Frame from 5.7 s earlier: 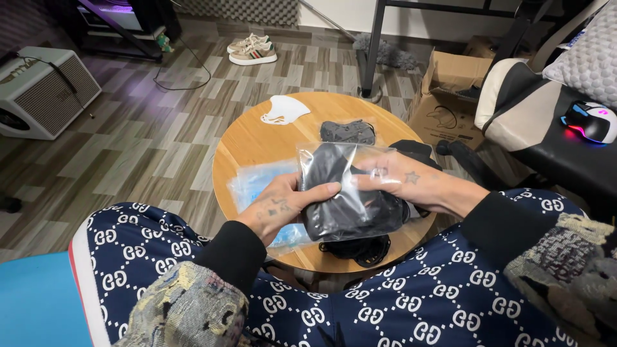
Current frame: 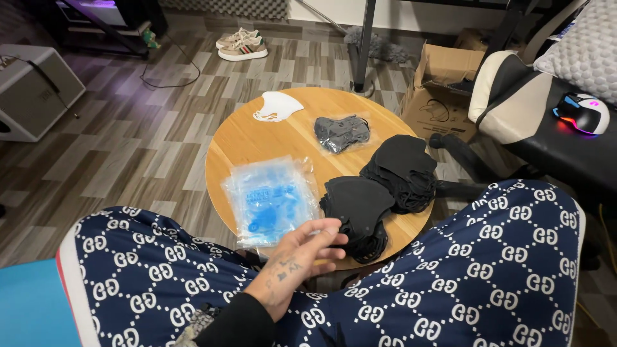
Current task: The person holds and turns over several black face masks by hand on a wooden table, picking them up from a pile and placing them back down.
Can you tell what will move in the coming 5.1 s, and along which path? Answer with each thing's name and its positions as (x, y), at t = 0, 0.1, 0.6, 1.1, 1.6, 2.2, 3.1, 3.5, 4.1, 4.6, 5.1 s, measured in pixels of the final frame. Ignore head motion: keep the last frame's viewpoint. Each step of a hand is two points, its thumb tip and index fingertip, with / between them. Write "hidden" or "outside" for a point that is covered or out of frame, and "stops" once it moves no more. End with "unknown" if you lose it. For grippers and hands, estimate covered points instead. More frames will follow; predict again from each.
black face mask: (359, 200) (359, 200) (359, 200) (358, 194) (337, 205) (306, 211) (304, 207) hidden hidden hidden hidden
black face mask: hidden hidden hidden hidden hidden (352, 192) (372, 198) (329, 214) (335, 216) (334, 218) (327, 215)
left hand: (334, 223)/(344, 224) (330, 220)/(339, 219) (306, 202)/(315, 200) (303, 212)/(311, 210) (342, 181)/(330, 189) (310, 197)/(299, 205) (304, 191)/(304, 198) (321, 203)/(328, 202) (305, 183)/(328, 187) (294, 184)/(310, 184) (321, 203)/(331, 209)

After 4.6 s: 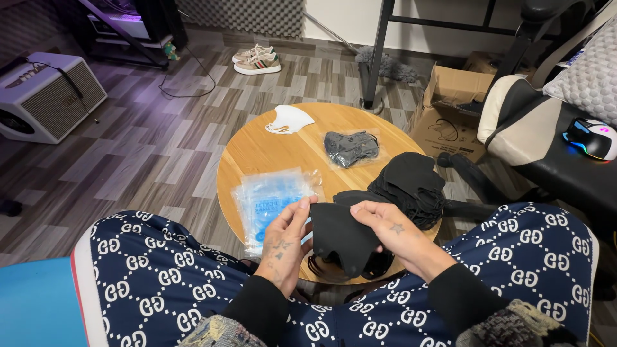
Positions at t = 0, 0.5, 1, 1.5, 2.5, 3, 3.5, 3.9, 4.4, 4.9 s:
black face mask: (342, 234) (335, 231) (316, 224) (318, 226) hidden hidden hidden hidden hidden hidden
black face mask: hidden hidden (357, 210) (363, 211) (333, 228) (337, 229) (339, 230) (336, 230) (331, 230) (314, 223)
left hand: (305, 200)/(320, 200) (330, 219)/(340, 226) (306, 217)/(317, 217) (311, 215)/(314, 220) (324, 208)/(333, 224) (304, 195)/(339, 213) (303, 200)/(320, 192) (298, 196)/(320, 194) (329, 220)/(334, 228) (304, 217)/(312, 219)
right hand: (351, 206)/(348, 225) (345, 201)/(343, 217) (365, 230)/(370, 202) (373, 220)/(386, 203) (346, 212)/(348, 206) (345, 204)/(347, 202) (348, 203)/(339, 211) (344, 201)/(337, 216) (339, 202)/(336, 213) (362, 230)/(368, 204)

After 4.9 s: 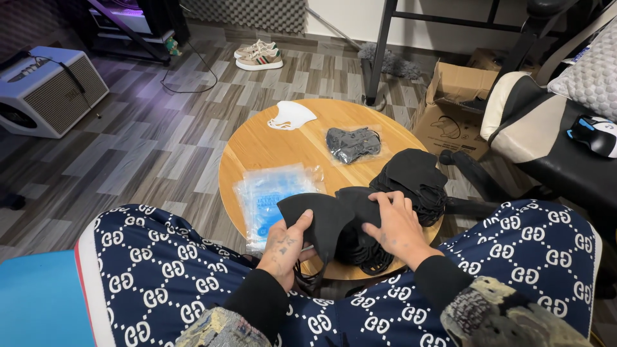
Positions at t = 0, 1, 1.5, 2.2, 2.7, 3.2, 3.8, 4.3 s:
black face mask: (360, 204) (389, 200) (331, 224) (338, 220) (341, 222) (339, 225) (323, 222) (322, 224)
left hand: (309, 211)/(316, 213) (309, 205)/(309, 211) (331, 211)/(331, 219) (320, 199)/(341, 213) (307, 191)/(322, 185) (303, 187)/(336, 194) (311, 210)/(319, 222) (310, 211)/(318, 225)
right hand: (365, 225)/(371, 200) (405, 187)/(396, 181) (344, 205)/(341, 201) (348, 194)/(346, 193) (355, 197)/(337, 204) (351, 196)/(340, 204) (369, 214)/(368, 203) (371, 227)/(383, 194)

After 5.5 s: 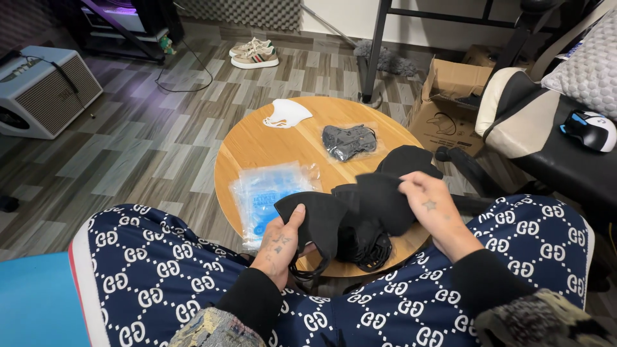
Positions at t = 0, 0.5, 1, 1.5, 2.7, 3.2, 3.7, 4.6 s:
black face mask: (384, 200) (332, 221) (338, 222) (340, 222) (314, 216) (314, 218) (310, 211) hidden
black face mask: hidden hidden hidden hidden (356, 203) (360, 203) (378, 211) (337, 220)
left hand: (301, 204)/(314, 213) (324, 207)/(336, 213) (307, 191)/(337, 206) (302, 188)/(317, 180) (310, 207)/(306, 210) (308, 207)/(305, 210) (304, 202)/(309, 207) (305, 187)/(340, 206)
right hand: (401, 187)/(389, 188) (349, 199)/(353, 200) (350, 199)/(352, 195) (351, 193)/(352, 212) (367, 219)/(373, 195) (373, 216)/(382, 199) (396, 192)/(390, 189) (347, 199)/(351, 198)

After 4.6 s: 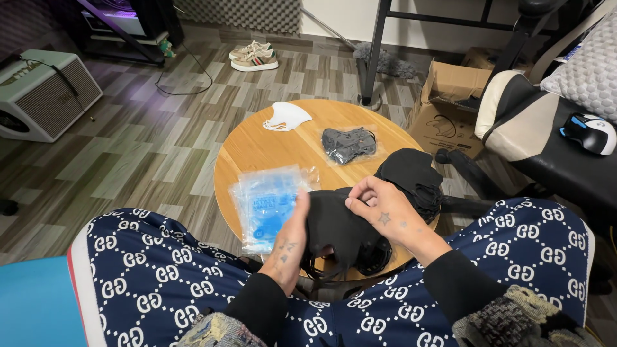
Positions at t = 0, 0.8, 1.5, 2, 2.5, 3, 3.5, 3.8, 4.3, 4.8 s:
black face mask: (336, 223) (335, 224) (333, 225) (316, 222) (316, 221) (309, 216) hidden hidden hidden hidden
black face mask: hidden hidden hidden (358, 207) (360, 207) (368, 223) (332, 223) (336, 222) (340, 228) (337, 231)
left hand: (304, 190)/(339, 209) (298, 193)/(313, 188) (329, 211)/(335, 224) (307, 212)/(312, 224) (303, 213)/(315, 218) (303, 207)/(315, 210) (319, 209)/(331, 210) (300, 194)/(336, 204) (310, 197)/(327, 193) (298, 195)/(314, 191)
right hand: (347, 202)/(351, 201) (349, 201)/(335, 208) (344, 196)/(336, 205) (370, 228)/(378, 199) (376, 211)/(384, 201) (384, 202)/(375, 202) (352, 204)/(357, 208) (349, 202)/(355, 205) (348, 197)/(346, 209) (349, 201)/(335, 211)

